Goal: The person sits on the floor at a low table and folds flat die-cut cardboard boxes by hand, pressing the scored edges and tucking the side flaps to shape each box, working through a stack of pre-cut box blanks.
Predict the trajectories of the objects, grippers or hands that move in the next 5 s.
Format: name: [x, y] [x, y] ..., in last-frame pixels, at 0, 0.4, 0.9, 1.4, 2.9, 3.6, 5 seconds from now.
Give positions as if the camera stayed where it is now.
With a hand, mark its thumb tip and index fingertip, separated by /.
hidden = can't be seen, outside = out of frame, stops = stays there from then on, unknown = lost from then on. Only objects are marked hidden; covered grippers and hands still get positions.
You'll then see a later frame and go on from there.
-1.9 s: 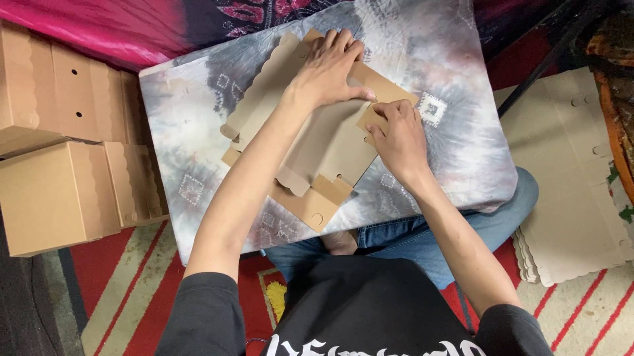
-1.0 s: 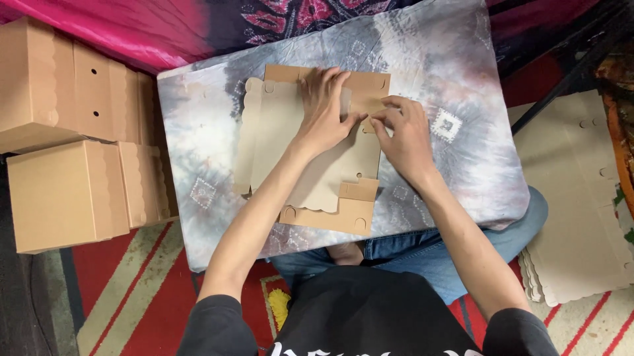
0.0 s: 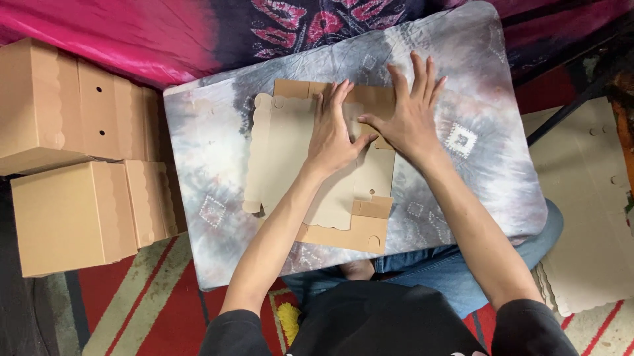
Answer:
right hand: [355, 120]/[387, 65] [377, 122]/[413, 66] [377, 124]/[422, 62] [378, 124]/[430, 60] [363, 127]/[397, 67] [373, 124]/[416, 61] [368, 125]/[400, 64]

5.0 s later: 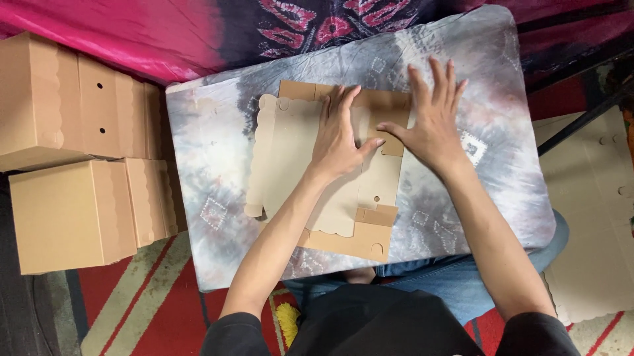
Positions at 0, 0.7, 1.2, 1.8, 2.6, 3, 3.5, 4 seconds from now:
right hand: [375, 128]/[410, 66] [377, 130]/[413, 67] [373, 130]/[412, 65] [357, 128]/[383, 72] [375, 132]/[405, 80] [363, 131]/[391, 77] [358, 131]/[385, 79] [362, 128]/[383, 78]

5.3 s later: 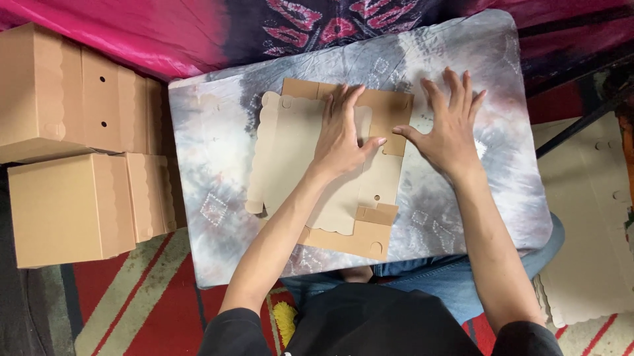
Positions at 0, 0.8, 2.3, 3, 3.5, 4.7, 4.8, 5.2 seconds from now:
left hand: [385, 139]/[363, 86] [395, 130]/[365, 61] [390, 122]/[363, 50] [413, 127]/[399, 55] [394, 122]/[375, 56] [394, 123]/[377, 55] [402, 127]/[389, 60] [386, 121]/[365, 56]
right hand: [388, 131]/[424, 81] [394, 140]/[436, 84] stops

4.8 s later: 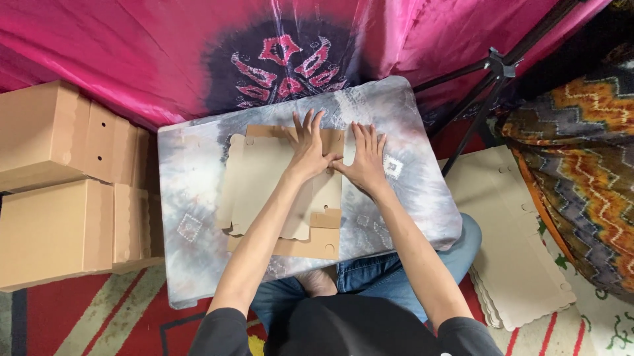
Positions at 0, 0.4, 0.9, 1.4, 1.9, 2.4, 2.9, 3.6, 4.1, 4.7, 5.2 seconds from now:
left hand: [341, 158]/[323, 112] [328, 155]/[306, 110] [329, 154]/[308, 110] [344, 158]/[325, 110] [336, 153]/[318, 108] [335, 152]/[316, 106] [327, 151]/[305, 105] [330, 152]/[306, 107] [321, 152]/[301, 107] [328, 151]/[308, 105] [337, 152]/[319, 108]

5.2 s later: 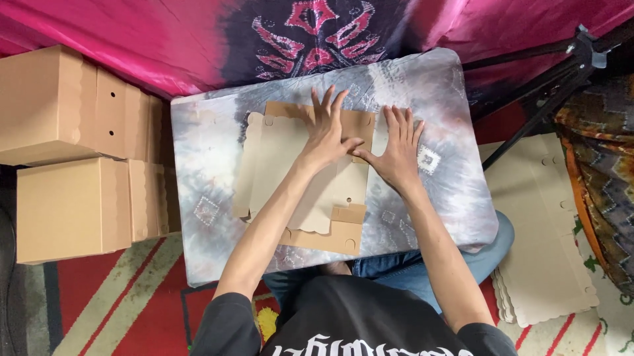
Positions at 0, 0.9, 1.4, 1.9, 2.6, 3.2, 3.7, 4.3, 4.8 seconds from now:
left hand: [362, 142]/[346, 90] [360, 140]/[352, 90] [362, 140]/[354, 91] [348, 138]/[333, 86] [359, 140]/[351, 88] [348, 139]/[337, 87] [345, 139]/[331, 89] [358, 143]/[342, 91] [369, 141]/[368, 88]
right hand: [350, 154]/[385, 107] [350, 156]/[374, 106] [350, 155]/[373, 104] [353, 156]/[376, 105] [350, 155]/[375, 105] [350, 156]/[375, 107] [351, 156]/[375, 106] [349, 155]/[375, 105] [369, 150]/[373, 106]

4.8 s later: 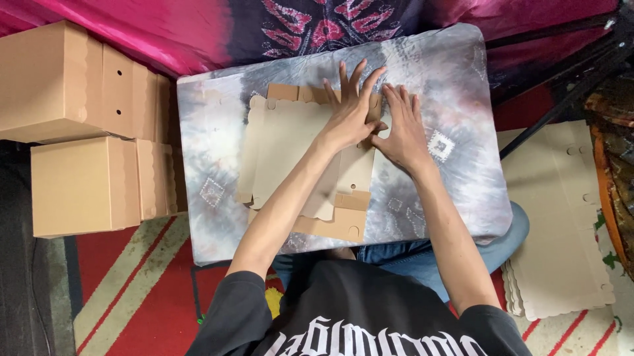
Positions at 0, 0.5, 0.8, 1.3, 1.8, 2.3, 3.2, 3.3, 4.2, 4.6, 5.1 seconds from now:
left hand: [380, 126]/[382, 69] [367, 123]/[353, 67] [376, 126]/[364, 69] [383, 126]/[380, 71] [356, 122]/[343, 68] [357, 122]/[344, 69] [367, 125]/[357, 70] [378, 126]/[372, 70] [365, 125]/[356, 70] [373, 125]/[372, 71] [362, 121]/[349, 67]
right hand: [379, 135]/[385, 88] [358, 139]/[385, 87] [358, 140]/[385, 87] [380, 133]/[383, 89] [357, 139]/[385, 86] [360, 139]/[387, 87] [356, 140]/[385, 88] [366, 136]/[383, 89] [354, 139]/[384, 87] [366, 136]/[383, 88] [357, 138]/[384, 87]

